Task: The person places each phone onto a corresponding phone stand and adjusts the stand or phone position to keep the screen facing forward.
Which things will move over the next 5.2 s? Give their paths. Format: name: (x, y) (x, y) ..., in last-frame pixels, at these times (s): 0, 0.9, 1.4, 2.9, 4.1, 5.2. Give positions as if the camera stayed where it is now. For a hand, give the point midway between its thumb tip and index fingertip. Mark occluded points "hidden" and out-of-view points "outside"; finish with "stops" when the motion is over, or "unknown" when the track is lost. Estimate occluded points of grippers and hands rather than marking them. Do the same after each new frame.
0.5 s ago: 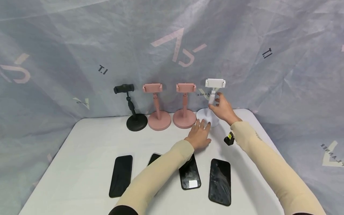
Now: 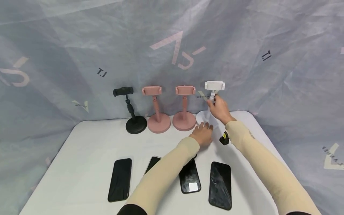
white phone stand: (211, 106) (212, 108) (212, 111) (213, 117) (214, 120) (215, 120)
left hand: (213, 132) (210, 133) (210, 135) (208, 140) stops
right hand: (211, 99) (211, 103) (212, 107) (213, 111) (214, 114) (213, 115)

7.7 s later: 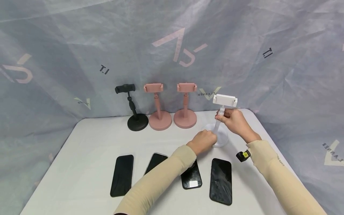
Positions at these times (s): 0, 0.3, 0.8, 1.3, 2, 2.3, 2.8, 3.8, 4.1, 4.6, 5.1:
white phone stand: (218, 121) (219, 121) (219, 122) (219, 123) (219, 124) (219, 125) (220, 125) (220, 127) stops
left hand: (212, 142) (212, 143) (212, 144) (212, 145) (212, 147) (212, 147) (212, 148) (212, 150) stops
right hand: (217, 116) (218, 116) (218, 117) (218, 117) (218, 119) (219, 120) (219, 120) (219, 122) stops

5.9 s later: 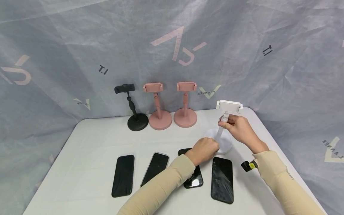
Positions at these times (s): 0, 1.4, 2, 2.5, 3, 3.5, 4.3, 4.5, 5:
left hand: (215, 150) (215, 152) (215, 152) (215, 153) (217, 160) (218, 176) (218, 189) (218, 189) (215, 188)
right hand: (221, 122) (221, 124) (221, 124) (221, 125) (222, 131) (225, 145) (227, 158) stops

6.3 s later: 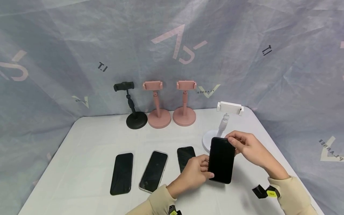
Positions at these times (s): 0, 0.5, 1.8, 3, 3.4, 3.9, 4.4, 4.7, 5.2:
large black smartphone: (221, 160) (215, 149) (174, 119) (176, 117) (177, 118) (180, 118) (182, 119) (183, 119) (190, 117)
left hand: (216, 170) (208, 159) (167, 127) (172, 128) (173, 130) (176, 131) (177, 132) (179, 132) (183, 132)
right hand: (227, 141) (222, 132) (179, 133) (180, 130) (182, 130) (185, 130) (187, 130) (189, 131) (195, 128)

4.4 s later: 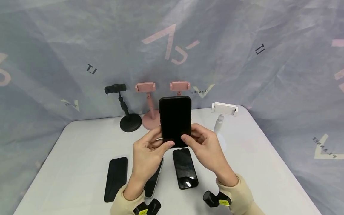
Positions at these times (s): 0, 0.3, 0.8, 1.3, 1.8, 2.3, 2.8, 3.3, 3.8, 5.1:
large black smartphone: (176, 122) (177, 122) (183, 120) (185, 118) (180, 117) (198, 118) (224, 111) (229, 109) stops
left hand: (171, 135) (173, 135) (177, 136) (177, 137) (175, 135) (188, 134) (194, 128) (207, 110) (219, 107) (220, 105)
right hand: (181, 133) (183, 134) (190, 130) (191, 129) (188, 130) (202, 133) (224, 126) (229, 124) (229, 123) (233, 121)

